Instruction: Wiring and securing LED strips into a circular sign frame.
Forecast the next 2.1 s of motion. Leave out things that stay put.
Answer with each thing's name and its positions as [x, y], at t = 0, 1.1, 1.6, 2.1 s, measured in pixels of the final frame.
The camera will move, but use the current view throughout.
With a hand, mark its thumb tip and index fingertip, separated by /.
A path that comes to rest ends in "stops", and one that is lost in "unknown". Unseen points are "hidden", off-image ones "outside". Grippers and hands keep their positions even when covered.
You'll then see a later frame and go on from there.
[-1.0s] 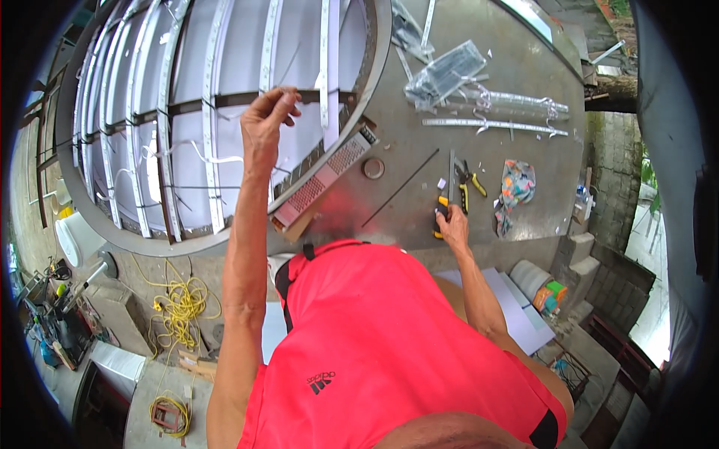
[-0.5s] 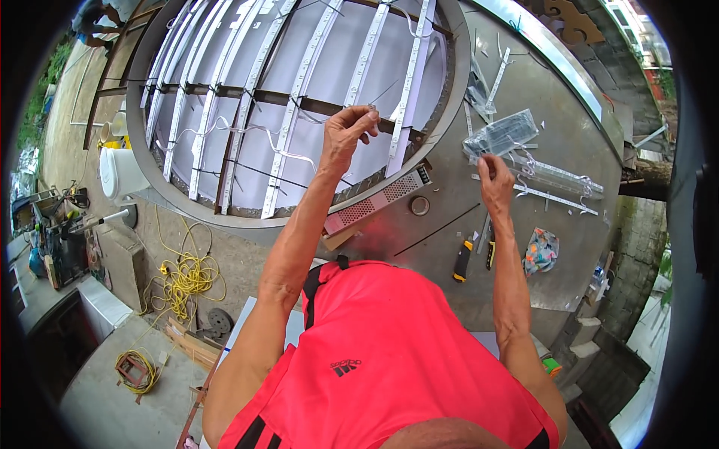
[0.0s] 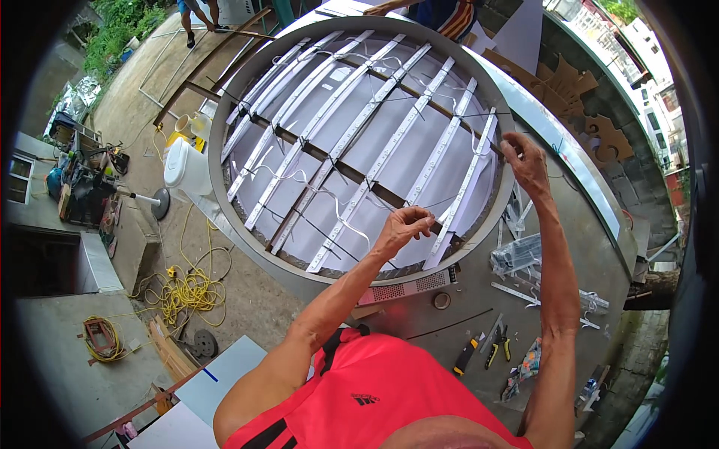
left hand: [431, 219]/[432, 219] [440, 223]/[441, 222] [442, 224]/[443, 224] [447, 235]/[446, 232]
right hand: [506, 144]/[507, 136] [434, 58]/[433, 38] [422, 39]/[424, 18] [432, 29]/[422, 20]

